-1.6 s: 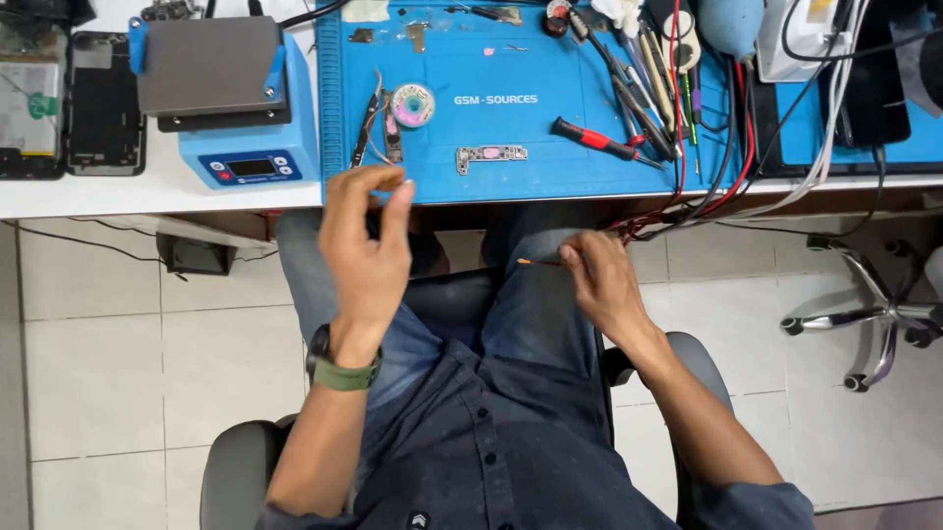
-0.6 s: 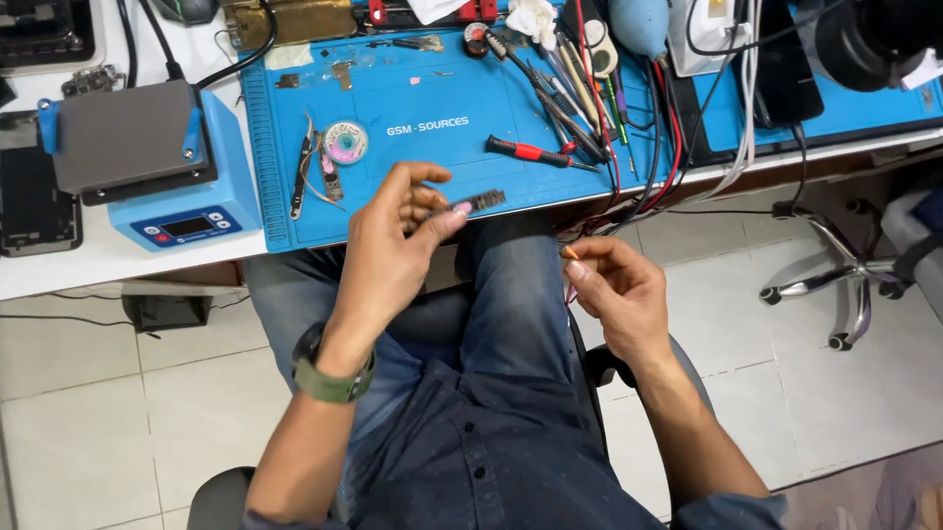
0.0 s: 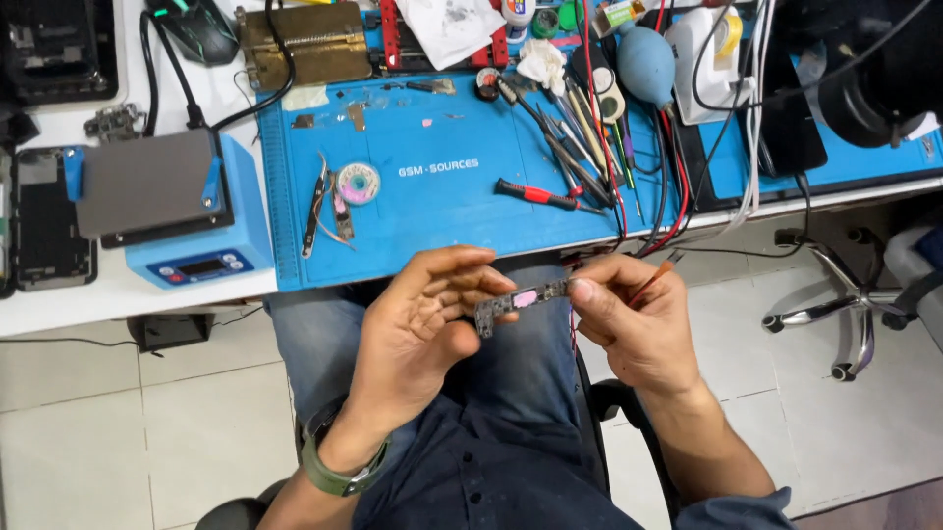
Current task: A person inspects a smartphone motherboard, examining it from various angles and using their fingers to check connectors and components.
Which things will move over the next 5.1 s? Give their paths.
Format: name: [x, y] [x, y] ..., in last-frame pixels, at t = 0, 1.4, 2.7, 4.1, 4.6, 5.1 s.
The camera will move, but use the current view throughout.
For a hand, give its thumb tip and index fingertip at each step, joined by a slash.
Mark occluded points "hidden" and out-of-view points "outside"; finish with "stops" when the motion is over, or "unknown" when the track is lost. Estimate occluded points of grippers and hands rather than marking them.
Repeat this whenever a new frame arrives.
smartphone motherboard with pink pad: [522, 300] [476, 315] [468, 291] [502, 306] [500, 300] [502, 294]
red and black power lead bundle: [582, 268] [632, 330] [570, 254] [555, 263] stops
left hand: [488, 344]/[488, 248] [499, 344]/[448, 301] [477, 297]/[432, 281] [491, 324]/[511, 320] [488, 322]/[509, 315] [491, 317]/[510, 310]
right hand: [577, 284]/[571, 288] [867, 345]/[883, 347] [542, 296]/[534, 288] [509, 348]/[504, 339] [509, 341]/[508, 338] [509, 337]/[510, 328]

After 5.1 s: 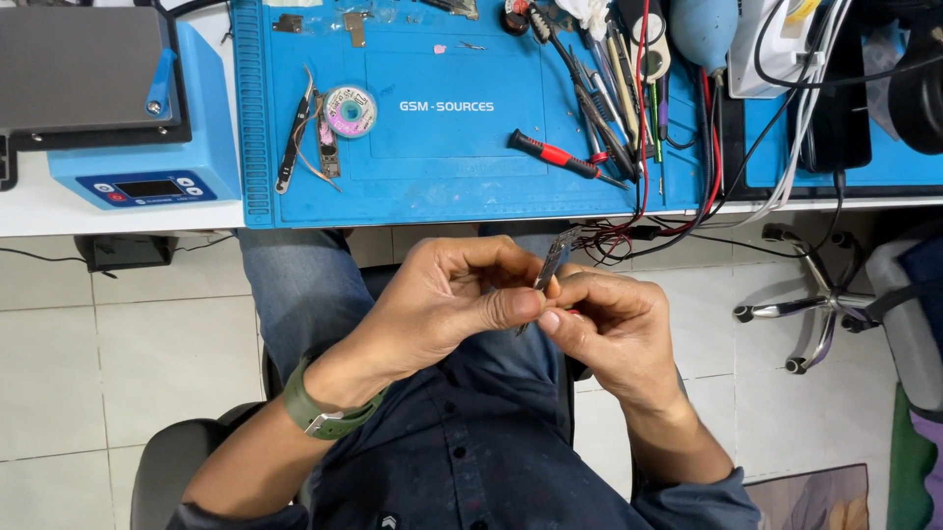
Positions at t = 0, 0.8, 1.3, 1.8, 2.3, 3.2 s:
smartphone motherboard with pink pad: [547, 272] [550, 267] [565, 268] [564, 260] [564, 257] [526, 251]
red and black power lead bundle: [607, 243] [602, 242] [594, 244] [595, 242] [593, 240] [593, 231]
left hand: [539, 300]/[554, 291] [542, 293]/[556, 287] [552, 304]/[564, 299] [552, 293]/[566, 290] [553, 291]/[559, 291] [523, 262]/[541, 265]
right hand: [542, 317]/[541, 307] [545, 314]/[540, 304] [557, 323]/[549, 314] [554, 315]/[552, 308] [553, 312]/[553, 310] [574, 302]/[545, 276]

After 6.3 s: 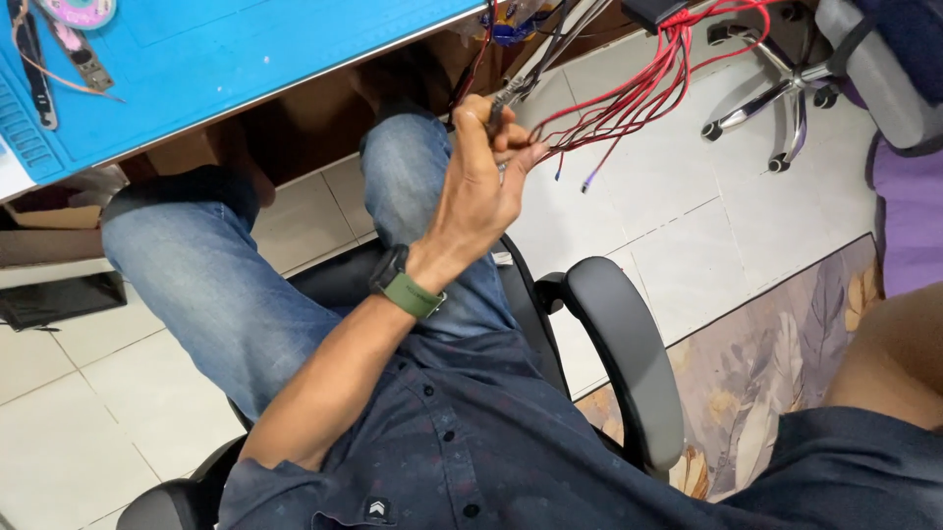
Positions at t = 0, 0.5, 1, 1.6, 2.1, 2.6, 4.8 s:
smartphone motherboard with pink pad: [501, 106] [389, 55] [283, 73] [329, 77] [351, 84] [388, 109] [581, 27]
red and black power lead bundle: [626, 100] [600, 90] [433, 104] [444, 111] [448, 118] [489, 98] outside
left hand: [539, 150]/[509, 126] [471, 91]/[419, 67] [396, 114]/[321, 91] [423, 123]/[367, 105] [438, 133]/[384, 112] [428, 117]/[403, 144] [651, 64]/outside

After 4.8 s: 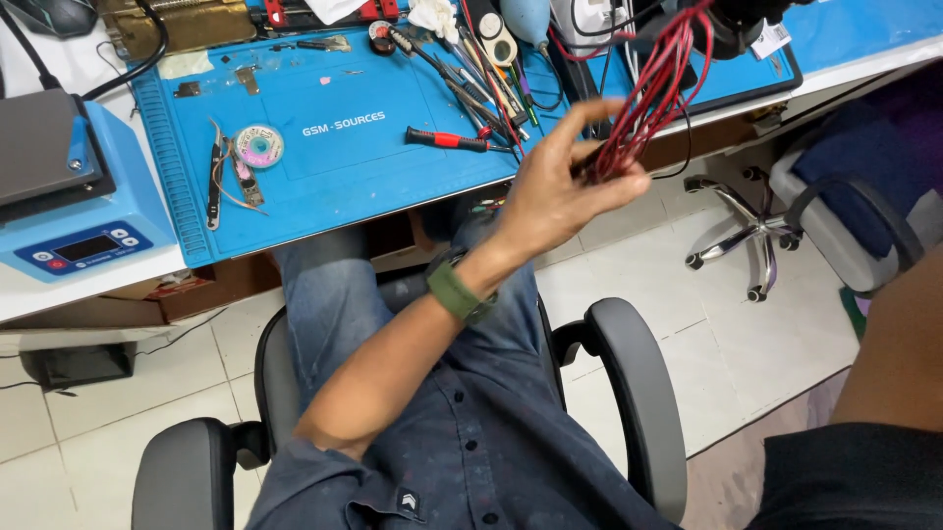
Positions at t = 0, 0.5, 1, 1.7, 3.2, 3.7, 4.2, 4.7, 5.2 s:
smartphone motherboard with pink pad: [592, 165] [386, 288] [329, 294] [347, 263] [378, 240] [382, 239] [391, 240] [385, 268] [351, 247]
red and black power lead bundle: [656, 88] [414, 252] [375, 255] [387, 245] [234, 322] [234, 324] [236, 318] [251, 319] [248, 311]
left hand: [639, 191]/[610, 107] [401, 305]/[386, 273] [304, 280]/[353, 263] [350, 263]/[355, 242] [377, 260]/[352, 199] [381, 261]/[362, 204] [390, 265]/[376, 207] [368, 278]/[397, 265] [350, 263]/[365, 241]

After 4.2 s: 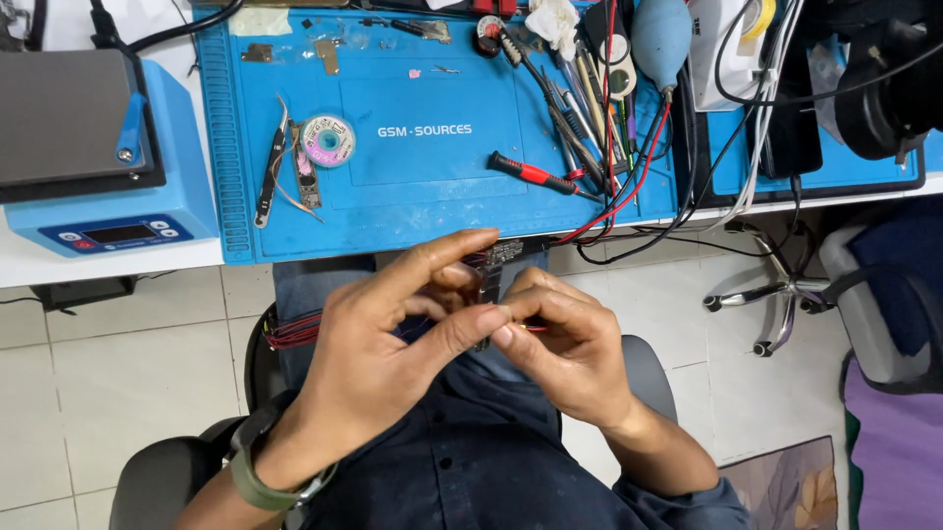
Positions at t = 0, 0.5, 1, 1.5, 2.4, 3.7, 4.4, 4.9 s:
smartphone motherboard with pink pad: [494, 277] [482, 311] [445, 274] [437, 302] [464, 306] [465, 302] [459, 305] [463, 311]
red and black power lead bundle: [302, 328] [319, 332] [318, 326] [459, 267] [332, 325] [479, 266] [450, 268] [460, 271]
left hand: [494, 314]/[489, 238] [474, 331]/[498, 312] [445, 297]/[461, 268] [467, 308]/[450, 309] [476, 332]/[465, 299] [482, 287]/[473, 284] [467, 289]/[449, 308] [470, 296]/[449, 316]
right hand: [496, 330]/[496, 328] [499, 349]/[488, 340] [466, 337]/[490, 328] [475, 335]/[489, 298] [498, 322]/[519, 276] [502, 316]/[495, 321] [493, 320]/[489, 324] [499, 321]/[483, 325]

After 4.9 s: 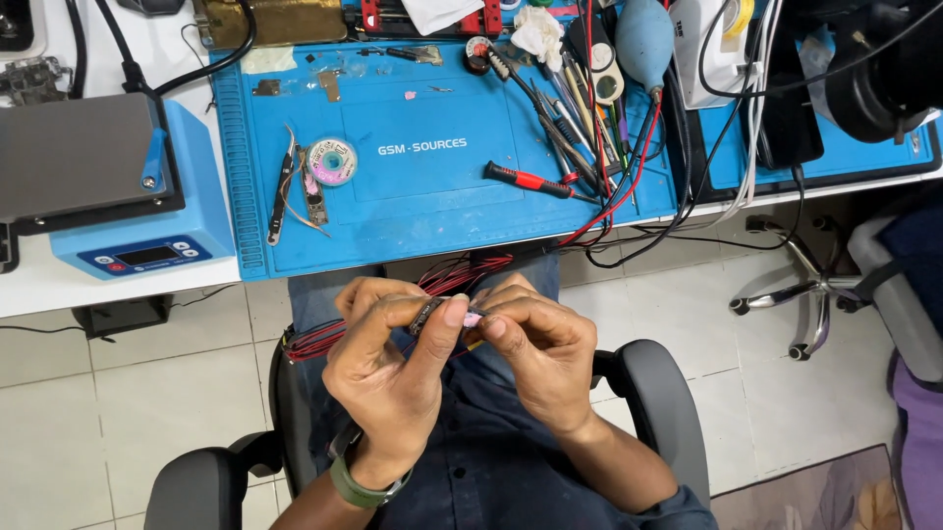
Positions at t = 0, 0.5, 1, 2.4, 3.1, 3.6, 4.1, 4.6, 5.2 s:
smartphone motherboard with pink pad: [454, 315] [441, 320] [442, 320] [442, 341] [442, 343] [441, 322] [433, 319] [435, 314] [436, 311]
red and black power lead bundle: [449, 277] [445, 276] [436, 278] [435, 278] [441, 275] [439, 277] [431, 280] stops
left hand: [459, 300]/[440, 320] [448, 301]/[449, 324] [447, 299]/[447, 321] [436, 366]/[451, 326] [444, 371]/[457, 329] [445, 329]/[442, 305] [429, 301]/[426, 308] [426, 298]/[423, 300] [426, 303]/[422, 294]
right hand: [488, 323]/[475, 328] [473, 332]/[468, 329] [480, 332]/[485, 340] [482, 350]/[487, 378] [472, 352]/[461, 352] [468, 338]/[458, 334] [455, 338]/[442, 329] [460, 332]/[445, 313] [464, 325]/[451, 314]

